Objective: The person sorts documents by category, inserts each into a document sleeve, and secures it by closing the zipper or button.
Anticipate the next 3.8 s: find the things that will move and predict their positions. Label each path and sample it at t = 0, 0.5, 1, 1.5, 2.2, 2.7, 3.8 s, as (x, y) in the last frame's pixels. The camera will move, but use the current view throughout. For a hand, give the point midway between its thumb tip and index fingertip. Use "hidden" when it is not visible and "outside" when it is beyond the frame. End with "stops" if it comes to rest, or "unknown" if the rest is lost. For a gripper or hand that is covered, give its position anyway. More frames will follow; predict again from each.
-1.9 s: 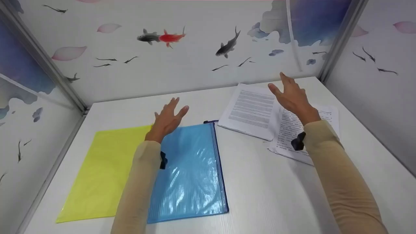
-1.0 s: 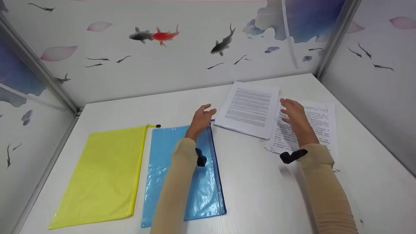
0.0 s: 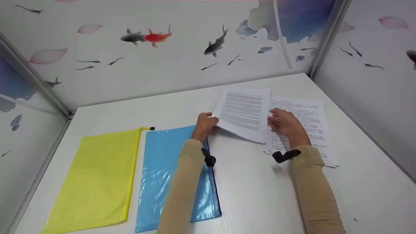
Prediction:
stack of English printed pages: (242, 112) (240, 108) (238, 103) (241, 103) (244, 100) (243, 102) (246, 104)
blue zipper document sleeve: (164, 172) (164, 172) (164, 172) (164, 172) (164, 172) (164, 172) (181, 174)
left hand: (217, 117) (216, 117) (213, 119) (210, 123) (206, 147) (212, 156) (209, 154)
right hand: (274, 113) (271, 113) (261, 109) (264, 106) (268, 102) (267, 102) (272, 102)

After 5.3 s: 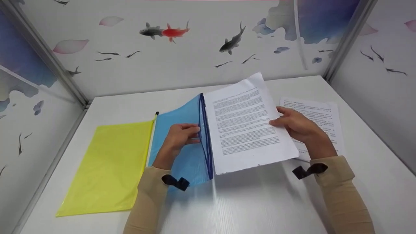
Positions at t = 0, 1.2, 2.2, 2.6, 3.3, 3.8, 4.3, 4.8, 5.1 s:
stack of English printed pages: (245, 125) (244, 130) (239, 128) (238, 127) (234, 127) (227, 130) (228, 132) (225, 131) (221, 132)
blue zipper document sleeve: (186, 151) (191, 152) (191, 150) (192, 152) (193, 153) stops
right hand: (269, 117) (266, 120) (263, 121) (263, 121) (258, 120) (251, 124) (256, 120) (252, 120) (248, 121)

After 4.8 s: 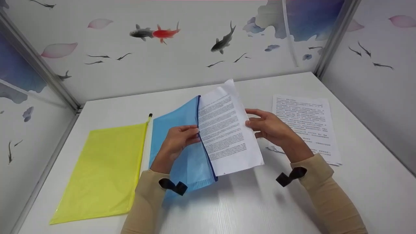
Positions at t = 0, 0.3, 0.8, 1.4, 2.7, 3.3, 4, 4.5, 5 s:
stack of English printed pages: (218, 130) (215, 131) (211, 133) (213, 134) (211, 134) (209, 134) (209, 134) (197, 156) (196, 157)
blue zipper document sleeve: (186, 152) (186, 152) (185, 153) (187, 153) (189, 153) (190, 153) (191, 153) (195, 157) (194, 157)
left hand: (202, 129) (202, 128) (202, 129) (204, 130) (206, 129) (206, 130) (208, 131) (214, 136) (213, 135)
right hand: (246, 118) (241, 119) (232, 122) (233, 123) (221, 126) (216, 131) (213, 133) stops

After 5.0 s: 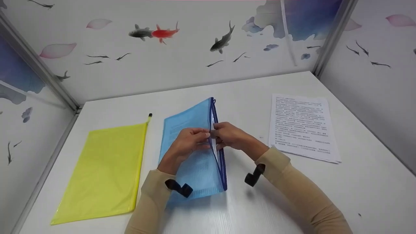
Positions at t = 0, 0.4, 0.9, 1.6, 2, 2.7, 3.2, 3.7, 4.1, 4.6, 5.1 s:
stack of English printed pages: (196, 156) (194, 155) (194, 155) (194, 156) (194, 155) (194, 156) (189, 131) (189, 128) (182, 133) (182, 131) (185, 130)
left hand: (213, 134) (211, 131) (210, 131) (210, 131) (211, 131) (213, 134) (218, 140) (224, 129) (222, 111) stops
right hand: (211, 133) (214, 123) (218, 113) (216, 93) (213, 93) (213, 99) (215, 100) (215, 98) (214, 98) (213, 99) (211, 92)

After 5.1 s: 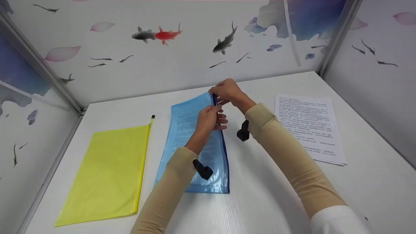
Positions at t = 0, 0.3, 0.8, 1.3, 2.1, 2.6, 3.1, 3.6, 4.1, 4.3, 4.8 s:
stack of English printed pages: (188, 132) (190, 133) (191, 135) (193, 136) (195, 136) (199, 138) (202, 137) (202, 141) (202, 142) stops
blue zipper document sleeve: (200, 153) (189, 139) (191, 140) (192, 139) (196, 139) (200, 140) (203, 139) (203, 142) (202, 144) stops
left hand: (225, 110) (225, 117) (225, 129) (223, 142) (230, 171) (236, 194) (240, 213) (241, 217) (235, 194) (222, 181) (181, 154)
right hand: (214, 93) (215, 91) (216, 90) (219, 89) (221, 87) (222, 87) (225, 86) (225, 90) (232, 86) (239, 82) (252, 84)

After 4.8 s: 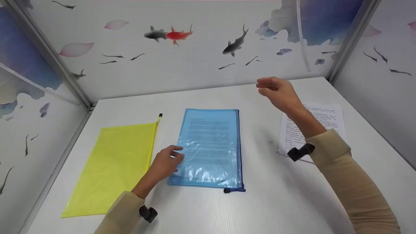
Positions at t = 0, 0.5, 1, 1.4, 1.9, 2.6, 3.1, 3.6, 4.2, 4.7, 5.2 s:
stack of Chinese printed pages: (299, 133) (299, 133) (299, 133) (299, 133) (299, 133) (313, 133) (315, 133) (315, 135) (316, 130) (312, 123) (305, 115)
yellow zipper document sleeve: (114, 167) (114, 167) (114, 167) (114, 167) (114, 167) (111, 167) (111, 167) (110, 166) (108, 164) (126, 164) (128, 162)
left hand: (187, 153) (163, 149) (152, 150) (150, 150) (150, 151) (150, 151) (151, 152) (151, 153) (148, 147) (145, 142) (146, 140)
right hand: (262, 86) (290, 95) (317, 107) (328, 116) (339, 127) (343, 134) (343, 136) (342, 136) (342, 132) (334, 122) (326, 114)

